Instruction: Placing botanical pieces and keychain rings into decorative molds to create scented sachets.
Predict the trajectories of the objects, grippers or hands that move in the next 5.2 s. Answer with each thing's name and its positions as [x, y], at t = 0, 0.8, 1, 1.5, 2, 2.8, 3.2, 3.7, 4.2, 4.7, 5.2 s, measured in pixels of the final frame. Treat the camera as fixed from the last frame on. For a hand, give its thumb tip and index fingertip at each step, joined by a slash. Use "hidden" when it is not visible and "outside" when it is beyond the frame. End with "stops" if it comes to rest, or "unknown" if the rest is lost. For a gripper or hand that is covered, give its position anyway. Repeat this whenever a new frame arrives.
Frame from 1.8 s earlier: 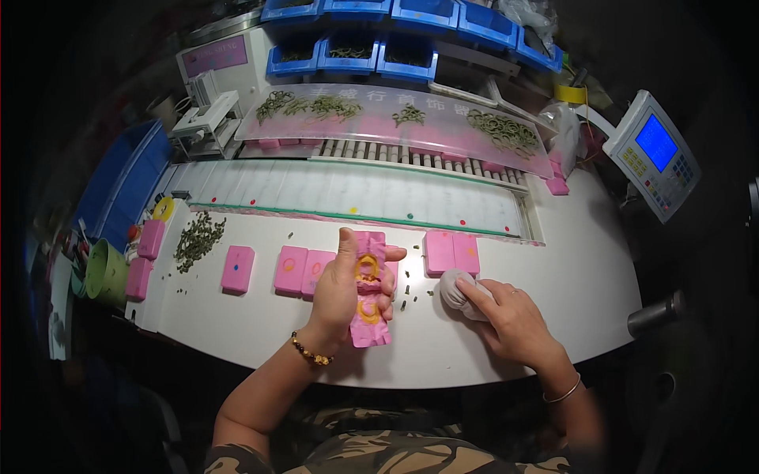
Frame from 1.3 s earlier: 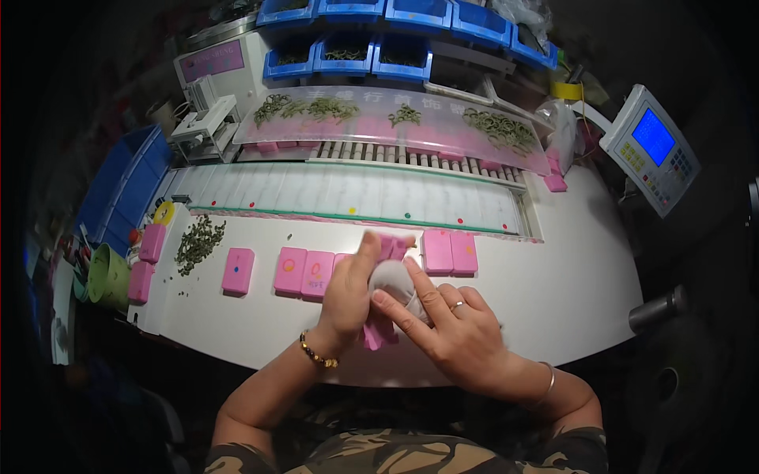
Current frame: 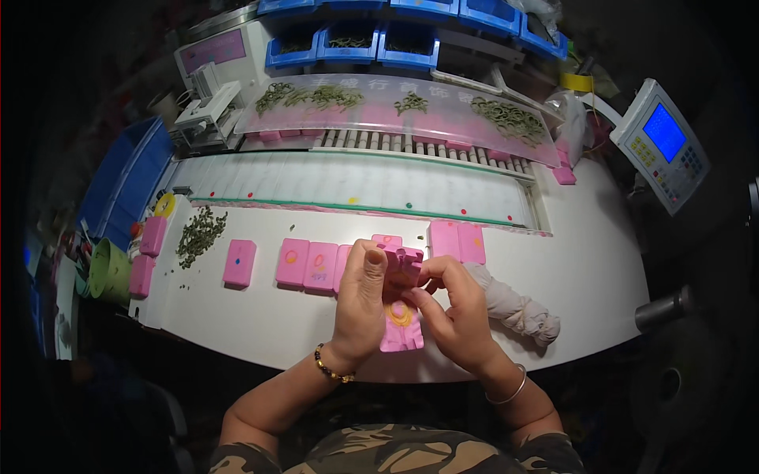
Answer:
pink rubber mold: [400, 293] [421, 282] [407, 272] [423, 290] [418, 280] [367, 219] [301, 165] [257, 166] stops
pink rubber mold with blue dot: [240, 262] [240, 262] [240, 262] [240, 262] [240, 262] [240, 262] [247, 260] [256, 258] [377, 312] [356, 291] [364, 304]
green wax ring: hidden hidden hidden hidden hidden hidden hidden hidden [389, 307] [364, 270] [369, 299]
left hand: [368, 253]/[394, 261] [403, 277]/[418, 255] [391, 268]/[403, 242] [401, 289]/[419, 265] [412, 294]/[415, 265] [374, 238]/[362, 214] [307, 163]/[290, 158] [276, 277]/[261, 232] [390, 344]/[415, 253] [359, 228]/[374, 254] [372, 242]/[371, 272]
right hand: [407, 294]/[415, 275] [435, 282]/[434, 262] [451, 296]/[452, 266] [447, 314]/[434, 308] [433, 296]/[442, 277] [423, 248]/[430, 223] [411, 286]/[415, 255] [388, 305]/[391, 269] [401, 332]/[399, 276] [361, 360]/[365, 330] [389, 310]/[390, 301]

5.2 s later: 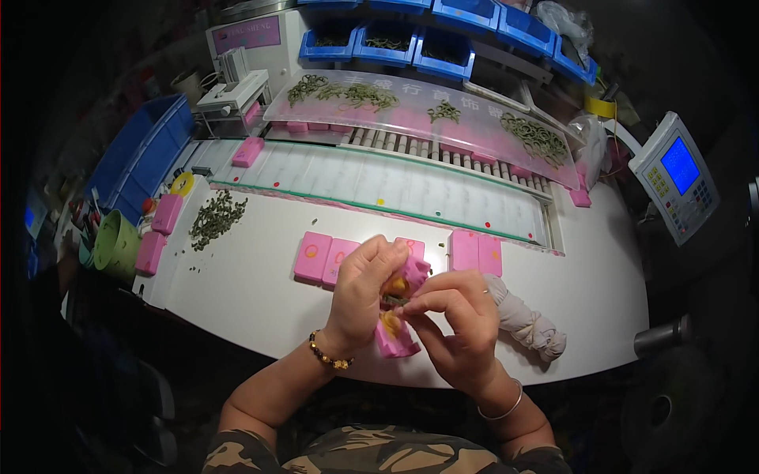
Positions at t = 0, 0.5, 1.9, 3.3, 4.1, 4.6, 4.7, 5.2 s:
white cloth powder pouch: [521, 319] [521, 319] [521, 319] [559, 268] [483, 290] [504, 310] [504, 306] [551, 316]
pink rubber mold with blue dot: [400, 306] [397, 341] [389, 283] [424, 298] [399, 284] [388, 266] [397, 271] [446, 283]
green wax ring: [393, 301] [424, 283] hidden hidden hidden hidden hidden hidden
left hand: [399, 245]/[396, 274] [417, 300]/[420, 297] [398, 232]/[411, 245] [405, 231]/[446, 258] [362, 246]/[399, 215] [340, 205]/[391, 228] [352, 208]/[402, 241] [414, 259]/[416, 248]
right hand: [410, 313]/[415, 305] [426, 318]/[432, 315] [505, 228]/[493, 201] [536, 279]/[568, 228] [478, 323]/[447, 276] [505, 323]/[484, 296] [491, 316]/[478, 285] [441, 330]/[436, 317]

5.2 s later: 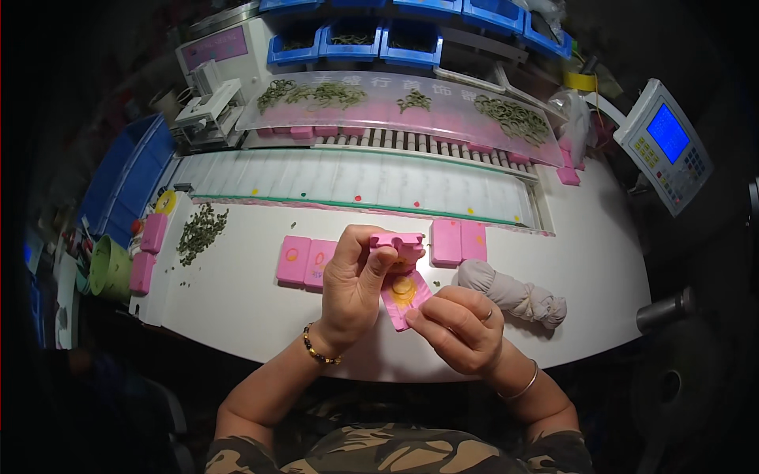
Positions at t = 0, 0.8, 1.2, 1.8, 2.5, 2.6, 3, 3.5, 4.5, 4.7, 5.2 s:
pink rubber mold with blue dot: [401, 277] [427, 276] [404, 282] [273, 162] [192, 166] stops
pink rubber mold with blue cavity: [473, 242] [473, 242] [473, 242] [473, 242] [466, 231] [439, 260] [417, 280] [406, 282] [379, 302] [388, 299] [370, 280]
green wax ring: hidden hidden hidden hidden hidden hidden hidden [407, 290] [378, 290] [383, 295] [386, 299]
left hand: [386, 253]/[391, 242] [416, 289]/[416, 260] [394, 294]/[402, 267] [281, 173]/[268, 164] [406, 239]/[410, 211] [431, 266]/[443, 242] [428, 315]/[433, 243] [413, 314]/[415, 242] [384, 241]/[387, 260] [380, 246]/[389, 262] [348, 216]/[379, 241]
right hand: [425, 324]/[416, 311] [427, 300]/[439, 267] [426, 293]/[431, 256] [492, 245]/[493, 201] [465, 270]/[471, 195] [441, 298]/[444, 217] [404, 315]/[428, 253] [418, 297]/[416, 270] [394, 301]/[404, 259] [396, 293]/[407, 279] [394, 311]/[404, 304]

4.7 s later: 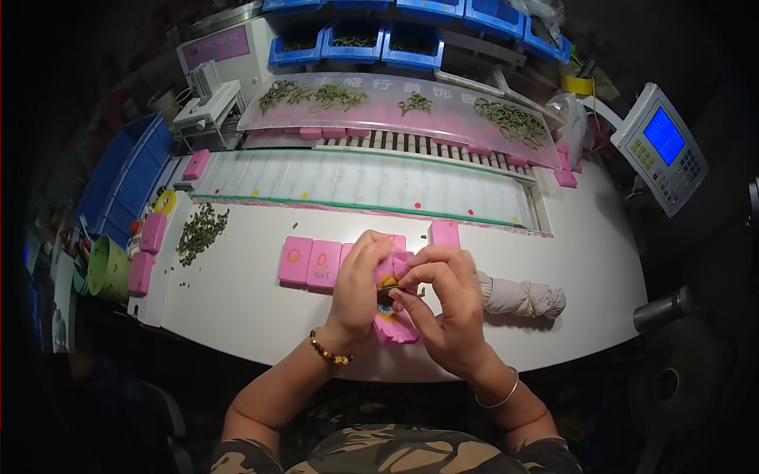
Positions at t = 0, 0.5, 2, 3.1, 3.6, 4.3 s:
white cloth powder pouch: [512, 296] [512, 296] [512, 296] [512, 296] [512, 296] [524, 263]
pink rubber mold with blue cavity: [395, 299] [375, 281] [402, 294] [421, 265] [397, 269] [402, 289]
left hand: [383, 247]/[392, 262] [351, 217]/[381, 242] [418, 247]/[418, 241] [402, 215]/[431, 230] [371, 204]/[433, 238] [396, 230]/[433, 252]
right hand: [400, 293]/[410, 279] [399, 311]/[409, 304] [479, 218]/[481, 210] [432, 294]/[417, 275] [425, 335]/[405, 319] [506, 282]/[494, 236]

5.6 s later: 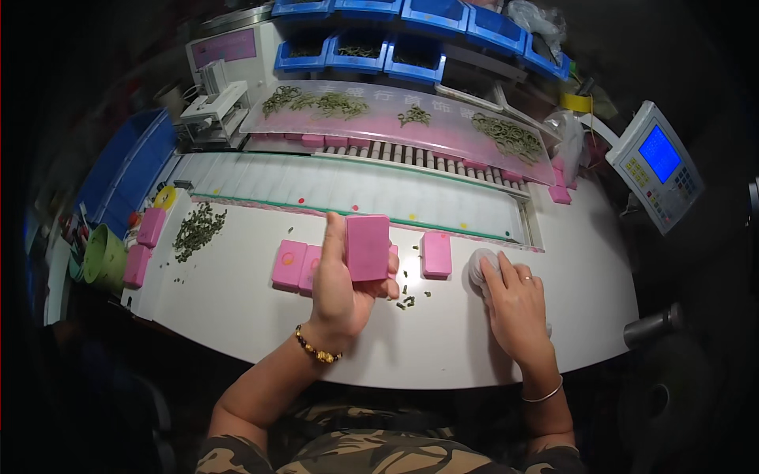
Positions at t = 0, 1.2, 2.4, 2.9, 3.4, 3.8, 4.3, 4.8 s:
white cloth powder pouch: [496, 288] [512, 295] stops
pink rubber mold with red dot: [436, 254] [435, 252] [397, 296] [375, 291] [381, 317] [379, 310] [378, 345] [393, 316]
green wax ring: hidden hidden [396, 301] [374, 280] [377, 306] [373, 309] [416, 282] [410, 296]
left hand: [333, 215]/[377, 227] [368, 287]/[352, 254] [402, 336]/[415, 260] [365, 246]/[372, 253] [377, 268]/[382, 285] [363, 259]/[374, 262] [407, 290]/[414, 301] [396, 299]/[406, 286]
right hand: [496, 295]/[488, 262] [439, 269]/[439, 225] [407, 317]/[413, 276] [373, 346]/[385, 323] [389, 307]/[395, 287] [386, 313]/[393, 301] [421, 305]/[422, 303] [423, 300]/[428, 289]

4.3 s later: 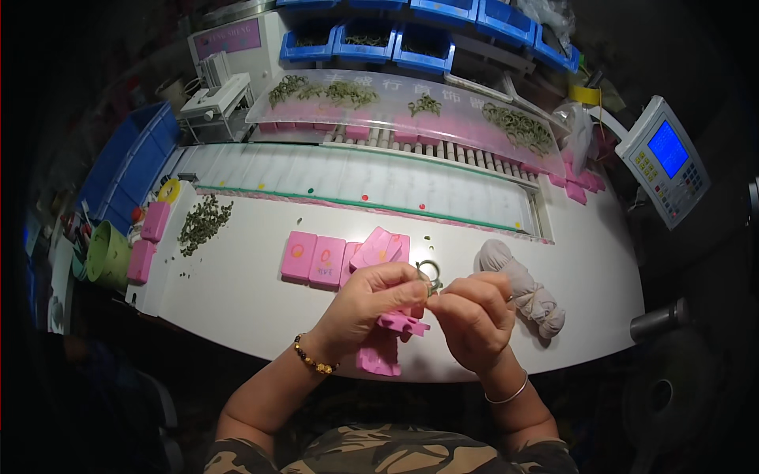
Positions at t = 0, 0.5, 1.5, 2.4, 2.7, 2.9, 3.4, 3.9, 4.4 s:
white cloth powder pouch: [523, 287] [523, 287] [523, 287] [523, 287] [523, 287] [504, 278] [436, 290] [419, 299] [429, 319]
pink rubber mold with red dot: [389, 339] [404, 309] [378, 274] [415, 261] [391, 261] [389, 270] [403, 279] [391, 269] [364, 274]
green wax ring: [428, 275] [420, 289] [517, 113] hidden hidden hidden hidden hidden hidden
left hand: [419, 283]/[425, 295] [407, 292]/[418, 279] [387, 222]/[394, 230] [396, 218]/[437, 233] [365, 195]/[430, 227] [370, 201]/[424, 238] [385, 213]/[426, 232] [363, 211]/[408, 210] [335, 233]/[363, 192]
right hand: [433, 299]/[435, 297] [433, 293]/[438, 282] [516, 110]/[519, 107] [435, 293]/[426, 272] [430, 334]/[409, 323] [508, 279]/[505, 245] [443, 309]/[408, 280] [431, 324]/[388, 292] [435, 333]/[392, 307]

